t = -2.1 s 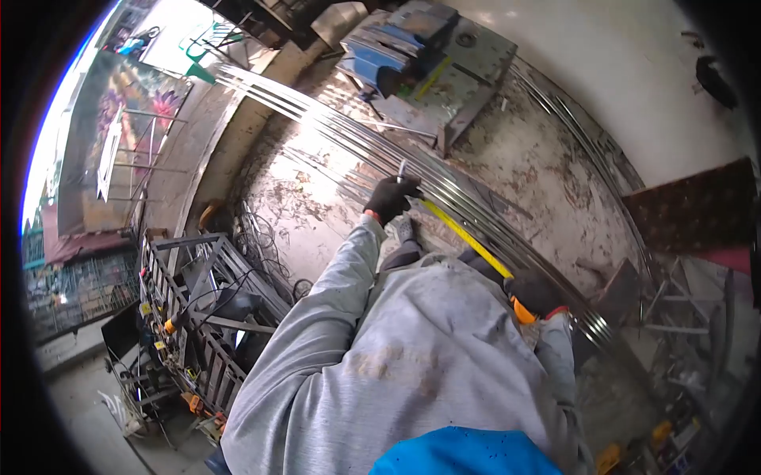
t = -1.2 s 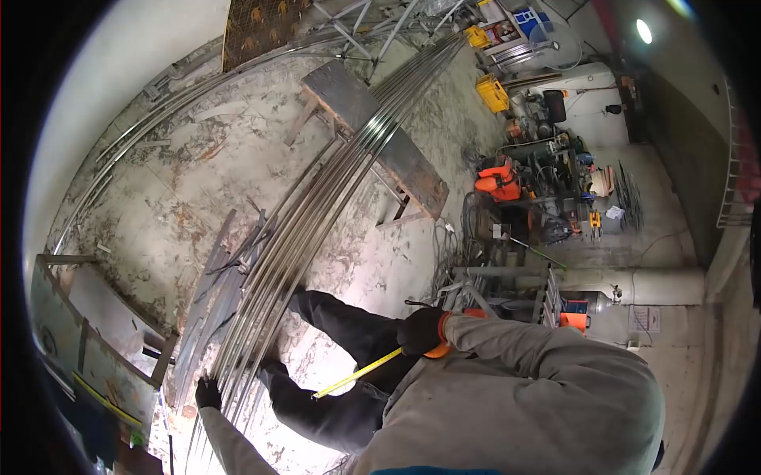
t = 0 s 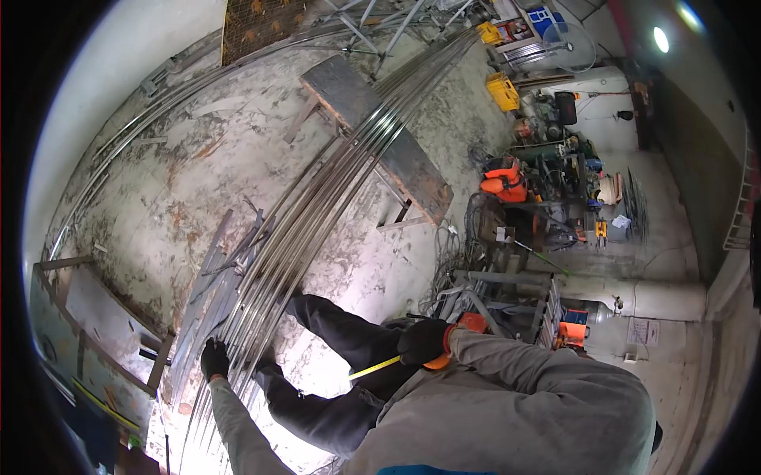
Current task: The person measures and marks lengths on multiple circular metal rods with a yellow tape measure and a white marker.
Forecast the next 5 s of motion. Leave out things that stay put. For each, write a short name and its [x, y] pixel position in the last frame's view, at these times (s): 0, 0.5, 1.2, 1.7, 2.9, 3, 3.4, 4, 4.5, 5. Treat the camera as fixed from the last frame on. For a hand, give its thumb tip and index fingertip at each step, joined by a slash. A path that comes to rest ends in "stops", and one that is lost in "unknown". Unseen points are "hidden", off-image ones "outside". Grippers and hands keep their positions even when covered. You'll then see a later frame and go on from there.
orange tape measure with yellow blade: [436, 360] [433, 357] [332, 397] outside [370, 413] [401, 352] outside outside outside outside
left hand: [222, 342]/[212, 339] [241, 309]/[233, 301] outside outside outside outside outside outside outside unknown
right hand: [405, 362]/[410, 354] [403, 363]/[408, 355] [295, 412]/[305, 410] outside [338, 443]/[346, 428] [365, 386]/[373, 369] outside outside outside outside

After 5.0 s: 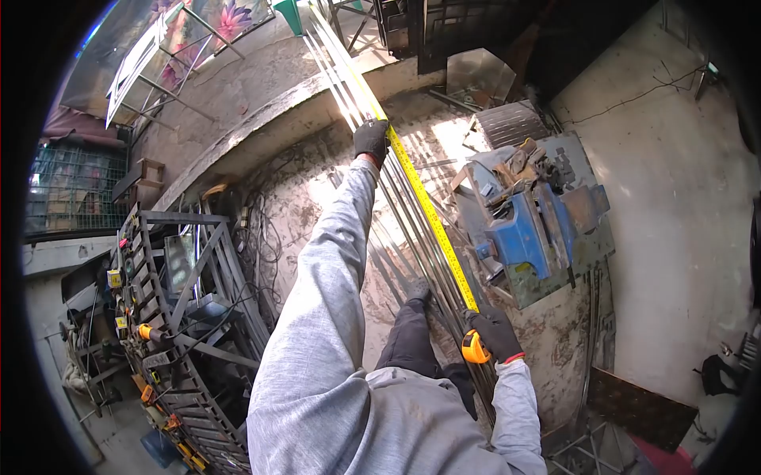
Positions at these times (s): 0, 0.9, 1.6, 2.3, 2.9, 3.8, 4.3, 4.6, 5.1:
orange tape measure with yellow blade: [474, 347] [477, 330] [479, 331] [479, 353] [496, 398] [512, 469] outside [513, 474] [519, 470]
white marker: hidden hidden hidden hidden hidden hidden [425, 410] [396, 435] [451, 446]
left hand: [385, 130]/[388, 129] [385, 123]/[387, 123] [390, 125]/[386, 125] [404, 172]/[404, 167] [432, 244]/[432, 247] [458, 394]/[455, 386] [433, 415]/[428, 410] [402, 439]/[399, 440] outside/[444, 474]
right hand: [471, 315]/[470, 322] [473, 298]/[471, 304] [475, 299]/[474, 307] [476, 323]/[478, 332] [496, 377]/[494, 384] [515, 459]/[515, 458] [514, 465]/[514, 467] [517, 466]/[518, 465] [524, 462]/[524, 462]

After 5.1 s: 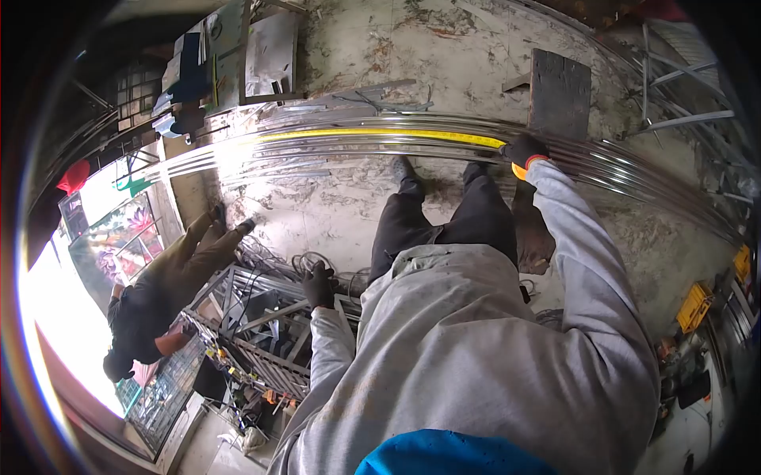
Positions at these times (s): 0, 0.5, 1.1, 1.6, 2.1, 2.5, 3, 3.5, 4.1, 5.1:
orange tape measure with yellow blade: [521, 169] [511, 155] [520, 152] [514, 145] stops
white marker: [302, 228] [333, 181] [365, 120] [382, 115] [387, 115] stops
left hand: [320, 265]/[323, 264] [336, 172]/[345, 175] [383, 116]/[387, 116] [400, 113]/[402, 112] [402, 113]/[404, 111] stops
right hand: [500, 149]/[513, 150] [500, 132]/[511, 137] [503, 129]/[514, 136] [498, 125]/[507, 135] [505, 128]/[512, 139] [506, 128]/[512, 138] [508, 129]/[512, 138] [500, 126]/[508, 135] stops

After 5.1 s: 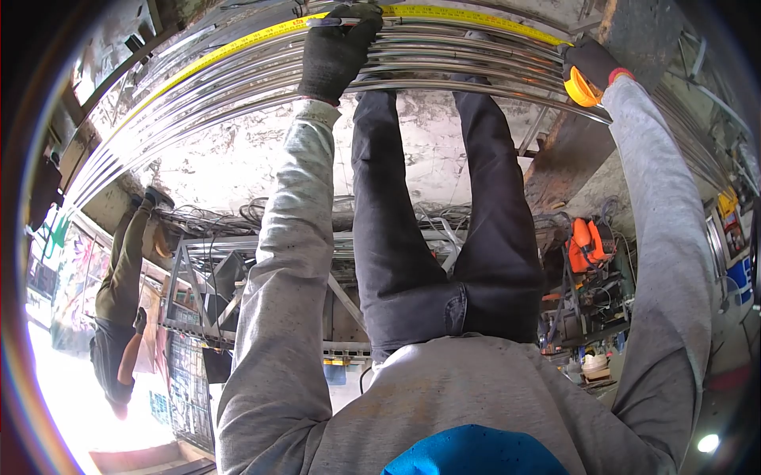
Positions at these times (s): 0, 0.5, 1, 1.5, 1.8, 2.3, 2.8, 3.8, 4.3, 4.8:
orange tape measure with yellow blade: [583, 88] [589, 104] [618, 410] [573, 430] [573, 375] [561, 343] [504, 367] [549, 359] [568, 369] [636, 400]
white marker: [333, 21] [286, 92] [188, 254] [197, 226] [197, 226] [182, 229] [163, 179] hidden hidden [715, 354]
left hand: [374, 23]/[378, 15] [294, 84]/[291, 67] [160, 284]/[182, 219] [187, 219]/[206, 205] [192, 232]/[206, 215] [163, 240]/[172, 221] [90, 160]/[183, 158] [608, 334]/[602, 328] [606, 352]/[607, 351] unknown
right hand: [561, 50]/[563, 63] [565, 66]/[573, 72] [606, 397]/[603, 390] [550, 430]/[567, 414] [544, 375]/[567, 355] [564, 331]/[564, 318] [531, 363]/[538, 352] [570, 351]/[575, 343] [614, 369]/[604, 343] [662, 394]/[669, 385]

